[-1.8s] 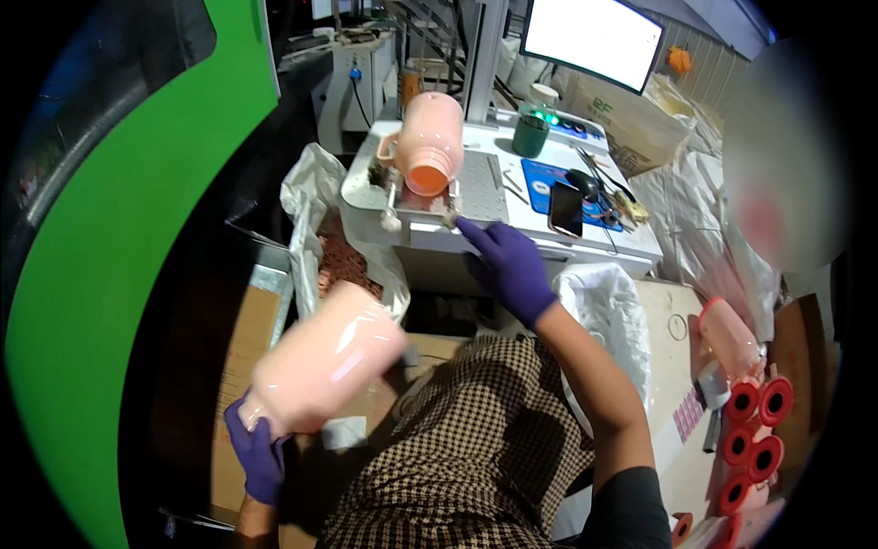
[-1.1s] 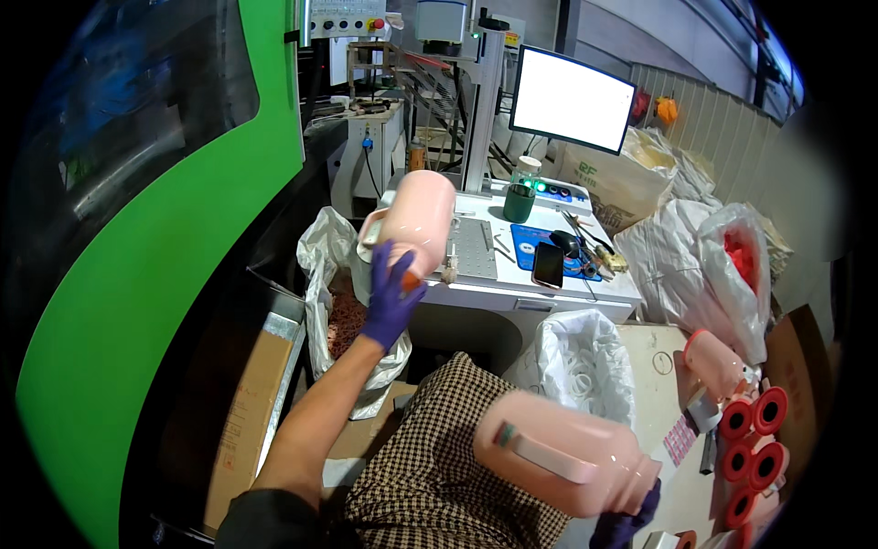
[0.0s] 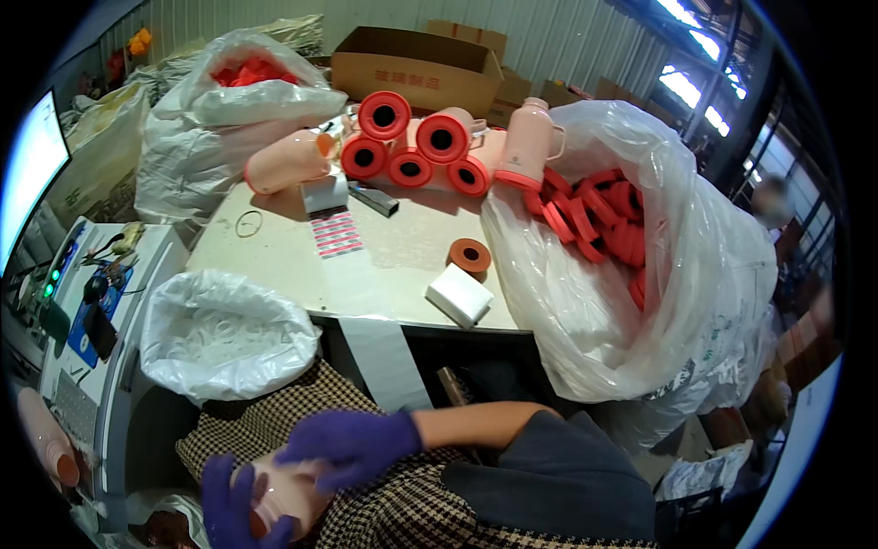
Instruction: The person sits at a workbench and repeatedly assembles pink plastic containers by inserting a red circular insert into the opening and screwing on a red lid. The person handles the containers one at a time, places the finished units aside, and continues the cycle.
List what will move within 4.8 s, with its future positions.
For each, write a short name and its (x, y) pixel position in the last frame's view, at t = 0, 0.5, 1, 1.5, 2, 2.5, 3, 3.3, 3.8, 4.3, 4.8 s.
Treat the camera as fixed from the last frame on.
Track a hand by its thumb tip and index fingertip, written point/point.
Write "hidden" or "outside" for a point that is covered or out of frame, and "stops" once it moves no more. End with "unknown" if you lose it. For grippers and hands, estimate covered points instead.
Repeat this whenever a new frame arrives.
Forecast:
pink plastic flask body with handle: (285, 494) (275, 477) (254, 454) (283, 446) (284, 440) (247, 462) (250, 491) (248, 498) (281, 465) (273, 446) (294, 432)
red round cap with black center: hidden (598, 206) (552, 206) (494, 219) (400, 279) (290, 398) (312, 426) (312, 443) (360, 409) (347, 392) (372, 391)
left hand: (286, 514)/(247, 468) (228, 500)/(198, 467) (210, 524)/(200, 498) (276, 502)/(232, 491) (237, 504)/(231, 479) (227, 508)/(227, 484) (244, 523)/(227, 508) (247, 524)/(229, 506) (225, 501)/(229, 483) (231, 481)/(227, 466) (222, 490)/(179, 461)
right hand: (326, 478)/(291, 455) (600, 223)/(582, 223) (560, 235)/(571, 232) (491, 241)/(492, 209) (433, 272)/(427, 246) (353, 420)/(320, 372) (373, 441)/(339, 408) (359, 416)/(298, 353) (362, 397)/(301, 342) (362, 346)/(327, 299) (377, 394)/(352, 365)

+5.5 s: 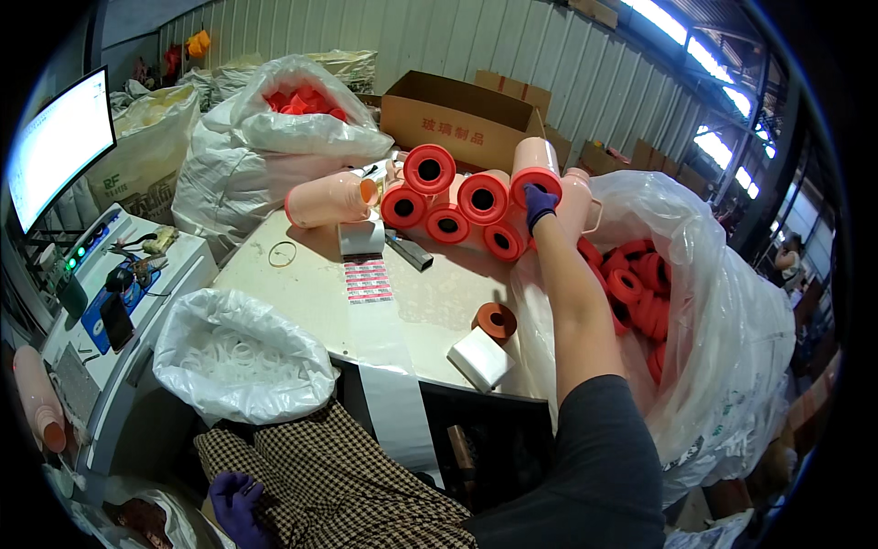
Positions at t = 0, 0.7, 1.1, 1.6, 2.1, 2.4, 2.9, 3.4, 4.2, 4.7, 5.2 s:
pink plastic flask body with handle: hidden hidden hidden hidden hidden hidden outside outside outside (206, 540) (208, 518)
small pink plastic sprue: hidden hidden hidden hidden hidden hidden (242, 496) outside hidden hidden hidden
left hand: (235, 491)/(232, 474) (223, 482)/(204, 463) (207, 516)/(204, 507) outside unknown
right hand: (548, 184)/(554, 195) (300, 536)/(285, 531) (287, 495)/(274, 489) (294, 489)/(281, 484) (288, 498)/(277, 494) (284, 495)/(275, 491) (251, 539)/(210, 486) outside/(230, 518) (301, 539)/(297, 538) (302, 536)/(299, 535) (324, 524)/(311, 513)

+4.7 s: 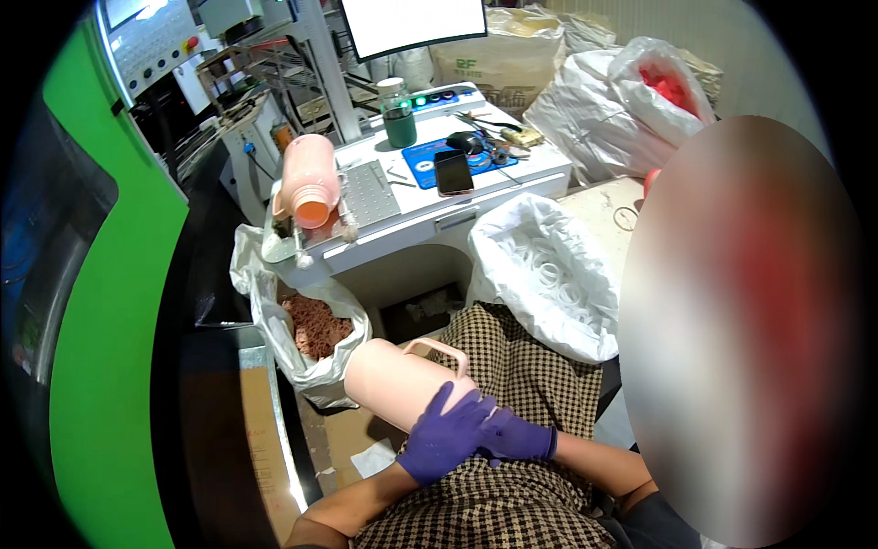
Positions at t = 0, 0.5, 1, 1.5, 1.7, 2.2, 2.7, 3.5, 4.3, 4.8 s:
pink plastic flask body with handle: (405, 387) (430, 374) (393, 402) (382, 422) (384, 412) (374, 415) (374, 404) (382, 398) (389, 390) (486, 383)
left hand: (481, 437)/(500, 413) (500, 433)/(529, 413) (437, 430)/(410, 398) (415, 453)/(384, 424) (421, 445)/(388, 412) (430, 446)/(403, 416) (437, 436)/(409, 404) (426, 416)/(390, 378) (446, 414)/(426, 377) (444, 421)/(477, 453)
right hand: (471, 441)/(465, 438) (499, 448)/(500, 432) (664, 416)/(648, 402) (373, 319)/(363, 307) (454, 311)/(448, 304) (370, 364)/(353, 350) (573, 297)/(576, 301) (433, 427)/(423, 410) (445, 439)/(427, 427) (679, 310)/(683, 303)

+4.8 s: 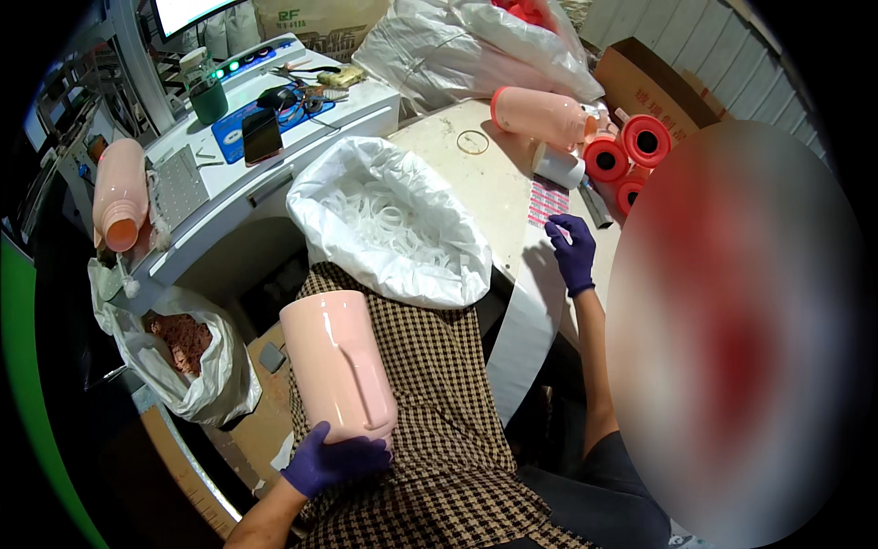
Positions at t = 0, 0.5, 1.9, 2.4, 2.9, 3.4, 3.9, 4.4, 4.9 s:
pink plastic flask body with handle: (121, 192) (121, 192) (119, 191) (389, 397) (361, 415) (387, 430) (362, 382) (360, 382) (389, 370)
pink plastic flask body with handle: (340, 368) (330, 371) (126, 459) (96, 220) (103, 203) (114, 197) stops
red round cap with black center: hidden hidden hidden hidden hidden hidden (705, 309) (697, 333) (625, 308)
left hand: (320, 415)/(368, 437) (313, 420)/(368, 427) (174, 534)/(157, 515) (154, 252)/(117, 239) (149, 221)/(113, 208) (366, 469)/(365, 366) (273, 376)/(265, 325) (267, 391)/(262, 350) (277, 387)/(294, 367)
right hand: (548, 229)/(552, 220) (535, 220)/(539, 216) (154, 236)/(146, 226) (504, 376)/(504, 359) (435, 400)/(433, 368) (385, 464)/(364, 414) (690, 325)/(705, 316) (687, 344)/(706, 330) (632, 335)/(644, 312)

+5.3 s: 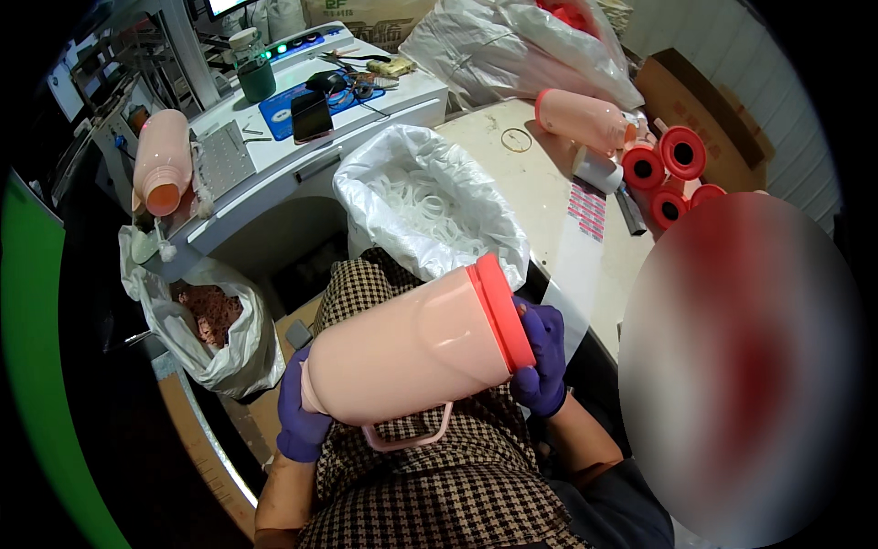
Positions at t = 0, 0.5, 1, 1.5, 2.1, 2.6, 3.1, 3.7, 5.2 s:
pink plastic flask body with handle: (405, 350) (406, 362) (417, 399) (428, 374) (594, 248) (643, 63) (623, 96) stops
red round cap with black center: (502, 313) (512, 343) (534, 397) (521, 366) (534, 327) (603, 71) (591, 87) stops
left hand: (325, 368)/(327, 348) (303, 363)/(322, 350) (326, 385)/(321, 350) (317, 368)/(339, 349) (317, 346)/(333, 318) (346, 358)/(347, 337) (342, 363)/(343, 346) (348, 364)/(348, 344) (319, 335)/(325, 326)
right hand: (514, 369)/(518, 305) (509, 414)/(512, 357) (557, 359)/(530, 285) (561, 337)/(540, 284) (615, 316)/(581, 292) (540, 157)/(533, 86) outside (369, 543)/(317, 539) (665, 332)/(674, 324)

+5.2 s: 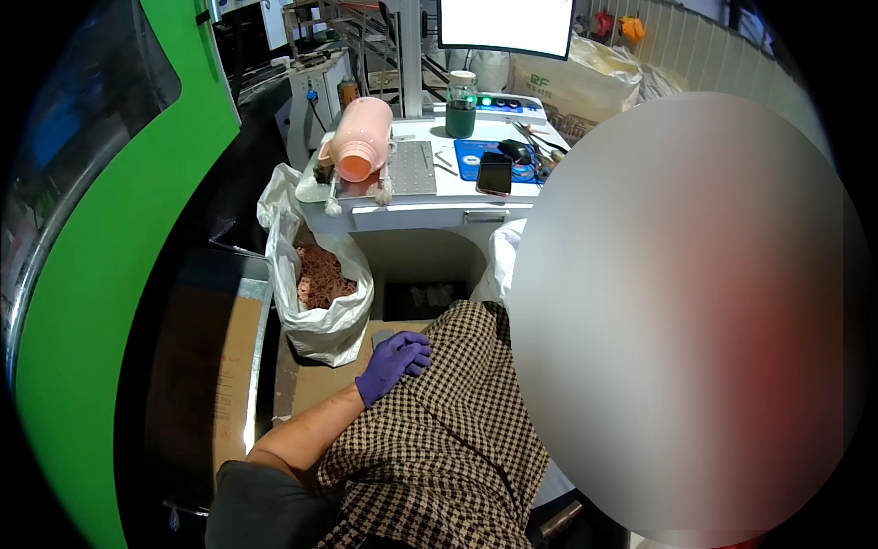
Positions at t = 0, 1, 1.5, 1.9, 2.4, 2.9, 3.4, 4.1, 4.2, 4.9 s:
pink plastic flask body with handle: (361, 137) (361, 137) (362, 133) (354, 134) (456, 376) (475, 378) (470, 418) (618, 374) (695, 323) hidden
red round cap with black center: hidden (599, 442) (554, 428) (555, 429) (580, 372) (567, 393) (560, 458) (582, 459) (633, 399) hidden
left hand: (415, 345)/(424, 342) (391, 235)/(381, 203) (378, 194)/(386, 161) (360, 171)/(365, 148) (342, 348)/(363, 333) (368, 348)/(389, 336) (377, 362)/(405, 349) (432, 368)/(468, 355) (441, 388)/(460, 363) (410, 413)/(409, 418)
right hand: (682, 495)/(693, 492) (651, 444)/(617, 416) (564, 446)/(583, 421) (549, 449)/(588, 428) (590, 403)/(606, 365) (560, 435)/(571, 387) (673, 420)/(674, 356) (633, 433)/(626, 407) (689, 398)/(683, 371) (588, 430)/(589, 410)

